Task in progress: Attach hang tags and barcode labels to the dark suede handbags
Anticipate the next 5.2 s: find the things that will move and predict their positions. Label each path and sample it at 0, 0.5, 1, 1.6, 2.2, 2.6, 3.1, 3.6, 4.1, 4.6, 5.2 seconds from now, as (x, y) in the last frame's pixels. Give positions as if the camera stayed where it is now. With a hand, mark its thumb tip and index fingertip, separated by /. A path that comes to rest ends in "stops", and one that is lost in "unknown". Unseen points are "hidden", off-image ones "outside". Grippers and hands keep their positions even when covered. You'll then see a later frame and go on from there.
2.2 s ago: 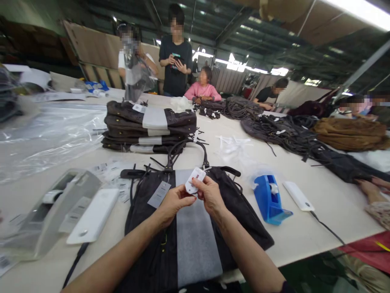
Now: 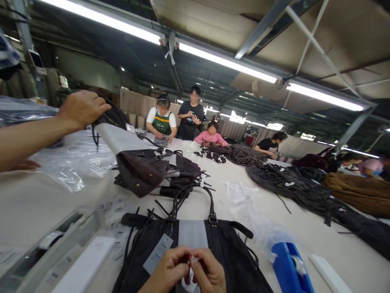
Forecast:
white hang tag with string: (190, 279) (185, 280) (187, 271) (189, 264) (190, 252) (188, 249) (183, 247) (183, 249) (185, 249) (185, 247) (180, 242)
left hand: (191, 265)/(197, 263) (191, 255)/(190, 262) (177, 248)/(176, 252) (175, 219)/(170, 217) (172, 219)/(169, 219) (170, 221)/(175, 215) (169, 221)/(174, 220) (170, 221)/(176, 218) (170, 220)/(173, 219) (169, 220)/(168, 219) (168, 216)/(164, 218)
right hand: (192, 260)/(187, 259) (187, 261)/(188, 244) (174, 258)/(177, 270) (180, 234)/(180, 243) (175, 223)/(174, 228) (174, 219)/(173, 226) (174, 219)/(173, 222) (174, 219)/(174, 223) (172, 222)/(173, 223) (171, 223)/(174, 223) (173, 229)/(176, 221)

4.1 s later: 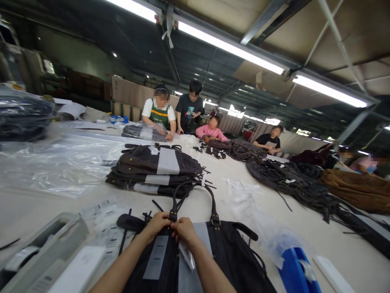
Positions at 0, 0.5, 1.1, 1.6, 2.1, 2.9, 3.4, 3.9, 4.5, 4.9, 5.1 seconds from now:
white hang tag with string: (187, 256) (188, 255) (182, 249) (180, 243) (180, 244) (179, 245) (174, 238) (170, 236) (169, 239) (167, 237) (166, 236)
left hand: (170, 224)/(173, 222) (169, 224)/(167, 222) (168, 219)/(164, 221) (166, 220)/(163, 219) (162, 217)/(164, 216) (164, 215)/(166, 216) (166, 215)/(163, 216) (165, 223)/(161, 223) (161, 234)/(158, 237) (163, 239)/(162, 237) (161, 243)/(162, 237)
right hand: (173, 226)/(173, 227) (171, 228)/(174, 228) (174, 237)/(176, 226) (175, 234)/(177, 226) (176, 235)/(179, 227) (175, 238)/(179, 227) (174, 238)/(174, 230) (170, 238)/(171, 234) (168, 243)/(171, 238) (165, 242)/(169, 234) (164, 239)/(170, 232)

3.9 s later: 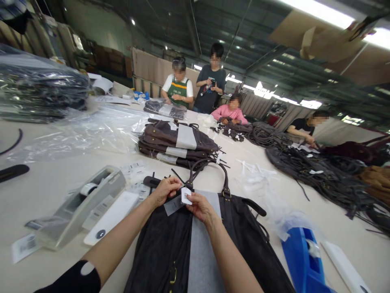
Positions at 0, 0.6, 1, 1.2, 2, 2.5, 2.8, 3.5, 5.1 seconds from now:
dark suede handbag with grey paper band: (204, 246) (204, 246) (204, 246) (204, 246) (204, 246) (204, 246) (204, 246) (204, 246) (207, 267)
white hang tag with string: (186, 196) (185, 198) (184, 196) (183, 196) (183, 189) (182, 187) (179, 188) (180, 189) (168, 206)
left hand: (182, 186)/(179, 185) (179, 193)/(176, 195) (181, 196)/(180, 195) (179, 199)/(180, 195) (182, 194)/(180, 188) (184, 198)/(183, 187) (178, 190)/(176, 185) (178, 188)/(176, 188) (149, 250)/(140, 236)
right hand: (186, 197)/(186, 195) (185, 200)/(186, 197) (182, 199)/(185, 195) (181, 197)/(186, 194) (182, 192)/(184, 192) (182, 187)/(184, 188) (181, 189)/(182, 191) (179, 189)/(182, 191) (255, 234)/(254, 228)

